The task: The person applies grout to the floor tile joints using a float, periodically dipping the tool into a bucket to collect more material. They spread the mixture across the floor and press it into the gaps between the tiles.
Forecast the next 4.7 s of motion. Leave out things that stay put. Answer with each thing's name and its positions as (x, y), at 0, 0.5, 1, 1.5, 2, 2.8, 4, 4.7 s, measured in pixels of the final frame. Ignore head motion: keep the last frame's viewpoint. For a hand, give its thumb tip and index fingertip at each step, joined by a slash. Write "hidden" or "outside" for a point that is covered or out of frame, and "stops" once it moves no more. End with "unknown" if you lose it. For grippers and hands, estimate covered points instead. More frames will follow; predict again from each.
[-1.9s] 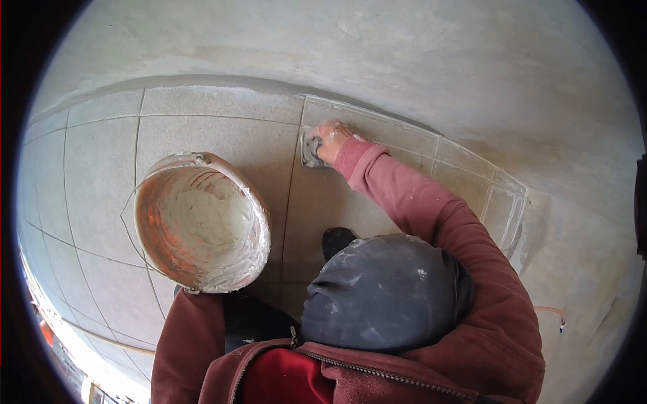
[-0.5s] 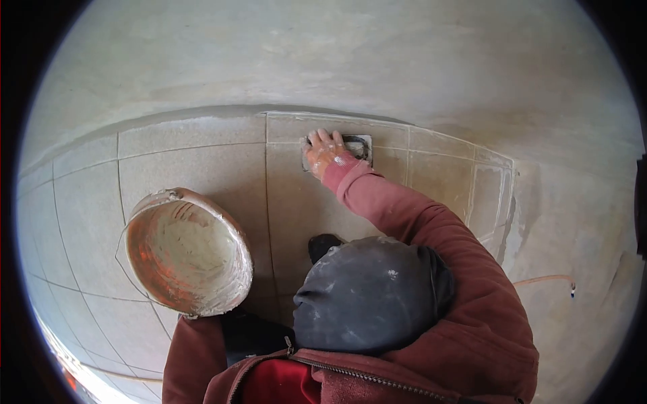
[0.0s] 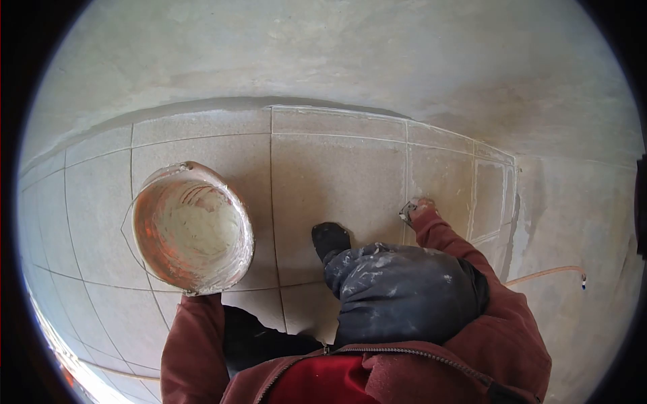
grout float: (409, 212) (371, 233) (215, 232) (204, 256) (232, 232) (279, 205) (290, 235) (291, 222)
right hand: (415, 210)/(417, 201) (372, 216)/(336, 197) (196, 227)/(201, 219) (188, 252)/(188, 250) (207, 229)/(215, 215) (275, 208)/(269, 185) (274, 219)/(281, 202) (276, 214)/(278, 195)

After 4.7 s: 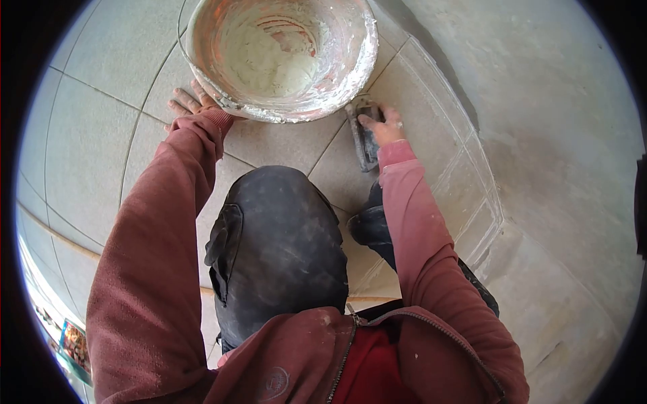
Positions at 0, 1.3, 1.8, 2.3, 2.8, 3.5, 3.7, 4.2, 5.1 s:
grout float: (364, 134) (375, 120) (380, 120) (381, 122) (381, 116) (388, 98) (383, 106) (399, 92) (275, 71)
left hand: (219, 104)/(200, 87) (227, 112)/(206, 91) (236, 115)/(205, 85) (241, 116)/(210, 87) (242, 114)/(217, 87) (219, 110)/(201, 84) (217, 110)/(200, 84) (236, 118)/(210, 87) unknown
right hand: (360, 116)/(368, 103) (370, 101)/(376, 91) (374, 101)/(385, 86) (373, 108)/(374, 94) (376, 96)/(379, 85) (377, 85)/(382, 77) (380, 83)/(385, 75) (392, 75)/(395, 66) (253, 52)/(260, 47)

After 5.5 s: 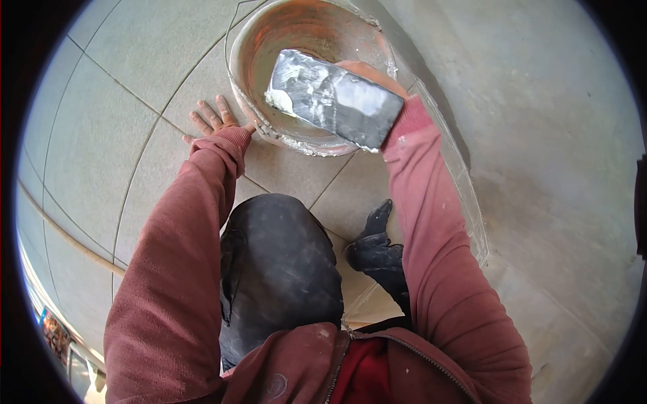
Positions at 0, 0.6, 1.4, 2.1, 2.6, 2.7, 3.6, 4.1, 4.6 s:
grout float: (336, 100) (402, 118) (409, 114) (408, 118) (369, 173) (358, 170) (355, 179) (350, 191) (359, 166)
right hand: (325, 91)/(314, 83) (410, 118)/(407, 103) (417, 106)/(411, 95) (416, 109)/(409, 97) (377, 167)/(367, 156) (372, 177)/(359, 159) (362, 187)/(347, 171) (363, 186)/(351, 172) (363, 169)/(357, 155)

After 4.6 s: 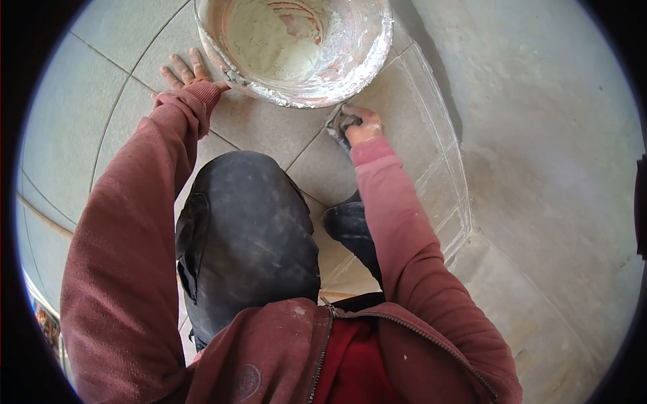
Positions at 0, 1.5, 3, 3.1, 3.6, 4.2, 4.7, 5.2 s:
grout float: (342, 127) (462, 65) (418, 57) (423, 57) (414, 62) (425, 69) (429, 68) (420, 58)
left hand: (234, 84)/(196, 54) (216, 81)/(202, 61) (220, 89)/(203, 74) (230, 92)/(208, 69) (235, 90)/(208, 64) (222, 84)/(203, 59) stops
right hand: (347, 130)/(340, 115) (485, 56)/(471, 34) (427, 51)/(425, 42) (432, 54)/(427, 45) (423, 62)/(417, 50) (436, 62)/(425, 52) (431, 65)/(421, 53) (429, 57)/(423, 47)

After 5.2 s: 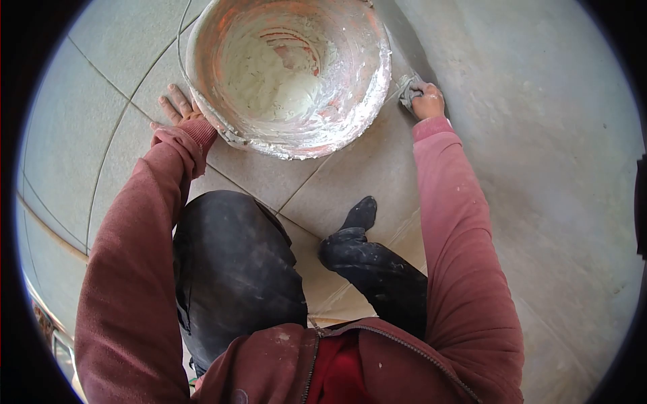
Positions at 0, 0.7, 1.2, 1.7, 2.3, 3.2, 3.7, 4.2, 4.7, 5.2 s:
grout float: (410, 96) (414, 114) (425, 109) (400, 151) (385, 144) (385, 144) (385, 144) (385, 144) (385, 144) (367, 162)
right hand: (420, 96)/(414, 85) (424, 106)/(423, 92) (428, 104)/(425, 89) (404, 139)/(403, 120) (386, 63)/(383, 65) (403, 93)/(409, 85) (411, 85)/(410, 77) (410, 91)/(409, 81) (315, 177)/(327, 142) (372, 156)/(381, 145)

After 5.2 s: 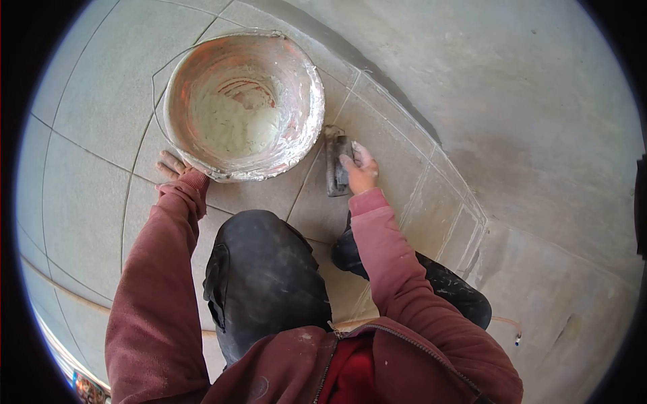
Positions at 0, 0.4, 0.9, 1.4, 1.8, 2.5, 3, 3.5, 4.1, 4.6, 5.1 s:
grout float: (338, 162) (396, 191) (491, 200) (390, 232) (385, 233) (387, 256) (395, 278) (360, 296) (383, 296) (401, 287) (379, 294)
orange grout bucket: (244, 107) (244, 107) (244, 107) (244, 107) (244, 107) (244, 107) (327, 185) (328, 181) (362, 204) (370, 203) (346, 168)
right hand: (343, 155)/(349, 144) (412, 183)/(398, 168) (517, 194)/(510, 174) (397, 221)/(388, 220) (388, 221)/(379, 214) (397, 244)/(390, 235) (401, 258)/(401, 241) (338, 290)/(353, 269) (380, 274)/(376, 259) (394, 272)/(390, 261) (383, 279)/(384, 260)

